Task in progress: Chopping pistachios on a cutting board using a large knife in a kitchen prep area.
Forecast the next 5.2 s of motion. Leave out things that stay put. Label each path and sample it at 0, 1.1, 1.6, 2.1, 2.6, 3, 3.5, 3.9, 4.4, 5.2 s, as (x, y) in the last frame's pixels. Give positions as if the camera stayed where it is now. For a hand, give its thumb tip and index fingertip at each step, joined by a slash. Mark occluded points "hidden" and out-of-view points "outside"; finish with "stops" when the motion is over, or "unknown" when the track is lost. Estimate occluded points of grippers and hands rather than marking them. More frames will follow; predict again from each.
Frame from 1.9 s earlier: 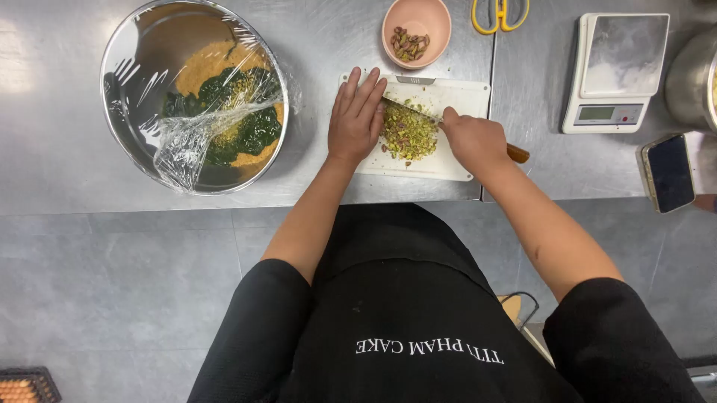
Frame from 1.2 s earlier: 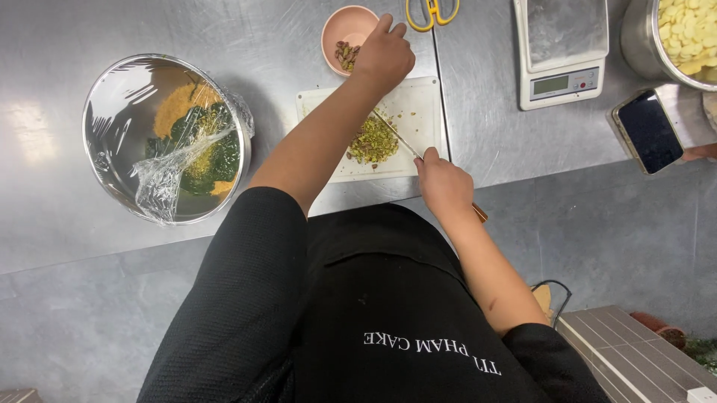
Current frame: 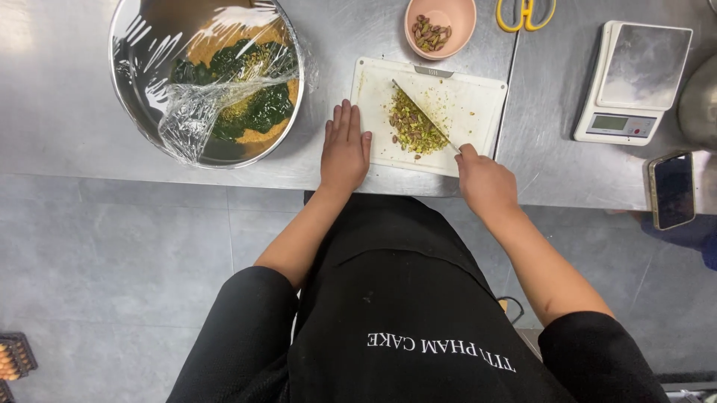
large knife with wooden handle: (451, 144) (453, 137) (429, 139) (430, 137) (437, 132) (440, 127) (433, 135) (438, 132) (443, 127) (442, 126)
pile of chopped pistachios: (416, 125) (420, 113) stops
left hand: (368, 133)/(353, 108) (419, 134)/(399, 121) (407, 110)/(395, 70) (405, 108)/(395, 71) (404, 106)/(391, 69) (400, 108)/(391, 72) (399, 106)/(390, 71) stops
right hand: (458, 159)/(466, 158) (456, 149)/(467, 152) (438, 154)/(447, 153) (433, 150)/(445, 151) (441, 142)/(451, 139) (448, 137)/(455, 134) (449, 151)/(449, 140) (446, 141)/(453, 136) stops

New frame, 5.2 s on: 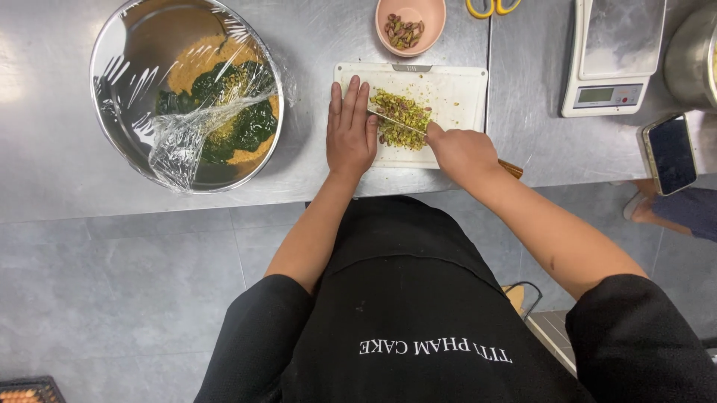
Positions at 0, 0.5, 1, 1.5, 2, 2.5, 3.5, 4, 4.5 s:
large knife with wooden handle: (423, 132) (418, 139) (417, 142) (422, 131) (428, 120) (422, 132) (434, 138) (413, 125) (407, 131)
left hand: (374, 115)/(367, 84) (372, 116)/(366, 85) (371, 115)/(367, 86) (371, 114)/(366, 83) (369, 114)/(365, 82) (369, 114)/(362, 83) (389, 116)/(384, 93) (378, 78)/(375, 54) (375, 79)/(372, 45)
right hand: (430, 142)/(440, 139) (425, 147)/(433, 143) (422, 151)/(431, 147) (430, 139)/(439, 136) (432, 130)/(448, 125) (431, 143)/(439, 137) (438, 146)/(452, 145) (414, 136)/(426, 138) (408, 140)/(418, 138)

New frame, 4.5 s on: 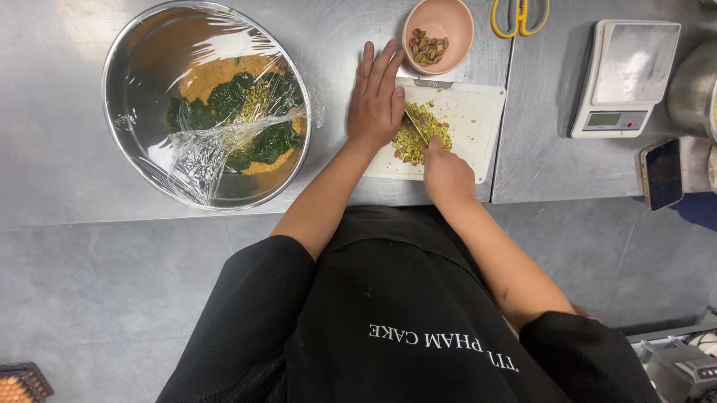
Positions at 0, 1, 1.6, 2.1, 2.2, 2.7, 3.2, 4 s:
large knife with wooden handle: (425, 142) (414, 147) (409, 146) (419, 145) (418, 145) (429, 140) (435, 141) (438, 134)
left hand: (399, 90)/(398, 55) (395, 92)/(398, 57) (393, 90)/(403, 61) (397, 88)/(404, 60) (399, 90)/(406, 61) (404, 92)/(407, 62) (402, 92)/(407, 63) (404, 91)/(408, 71)
right hand: (426, 151)/(435, 149) (413, 156)/(423, 158) (412, 159)/(419, 159) (423, 159)/(430, 158) (418, 156)/(429, 159) (431, 150)/(441, 153) (438, 153)/(449, 155) (442, 146)/(452, 134)

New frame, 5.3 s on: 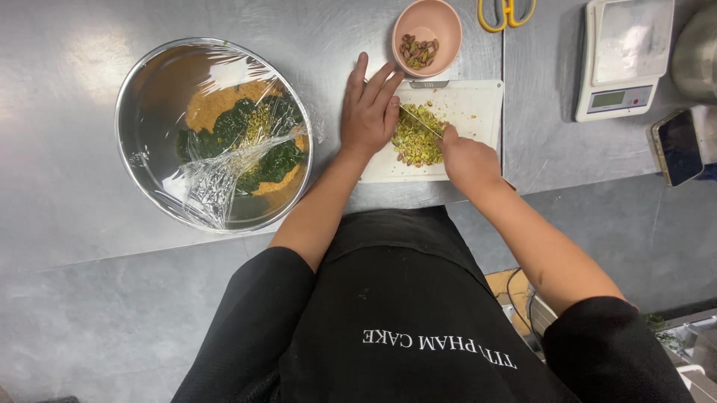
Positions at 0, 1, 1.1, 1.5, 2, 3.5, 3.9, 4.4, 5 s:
large knife with wooden handle: (436, 133) (442, 119) (444, 119) (440, 124) (440, 117) (429, 138) (443, 126) (444, 123) (449, 111)
right hand: (440, 143)/(451, 137) (445, 126)/(461, 128) (446, 127)/(463, 126) (443, 130)/(457, 131) (442, 124)/(460, 125) (432, 147)/(443, 149) (447, 136)/(462, 136) (449, 131)/(466, 132) (455, 119)/(469, 116)

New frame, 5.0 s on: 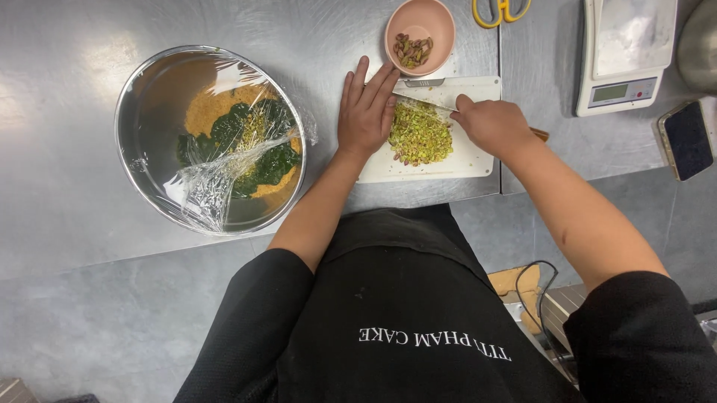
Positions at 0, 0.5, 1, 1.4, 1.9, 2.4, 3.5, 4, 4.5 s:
large knife with wooden handle: (448, 110) (447, 115) (444, 128) (437, 140) (446, 135) (447, 125) (423, 149) (416, 150) (420, 145)
left hand: (390, 98)/(394, 70) (388, 96)/(394, 70) (389, 97)/(396, 74) (395, 102)/(402, 85) (397, 105)/(404, 87) (395, 103)/(403, 80) (388, 100)/(393, 92) (381, 99)/(390, 85) (383, 97)/(390, 77)
right hand: (454, 118)/(469, 114) (452, 121)/(470, 120) (448, 136)/(463, 135) (439, 148)/(454, 150) (448, 143)/(464, 144) (451, 134)/(468, 134) (424, 158)/(437, 159) (419, 162)/(430, 161) (422, 155)/(434, 156)

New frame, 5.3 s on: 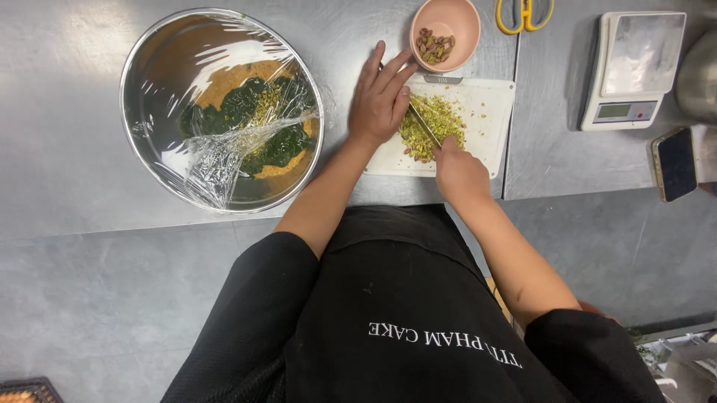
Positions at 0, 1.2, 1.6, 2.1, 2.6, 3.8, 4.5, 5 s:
large knife with wooden handle: (436, 141) (441, 135) (438, 139) (432, 142) (427, 149) (422, 149) (451, 131) (446, 141)
left hand: (403, 85)/(410, 64) (402, 85)/(409, 66) (403, 86)/(409, 70) (404, 89)/(411, 80) (401, 89)/(409, 78) (398, 89)/(406, 77) (404, 89)/(410, 80) (407, 91)/(414, 81)
right hand: (436, 151)/(448, 155) (444, 144)/(458, 143) (439, 147)/(451, 151) (434, 153)/(445, 155) (428, 160)/(438, 162) (423, 159)/(433, 161) (454, 141)/(467, 139) (451, 153)/(461, 148)

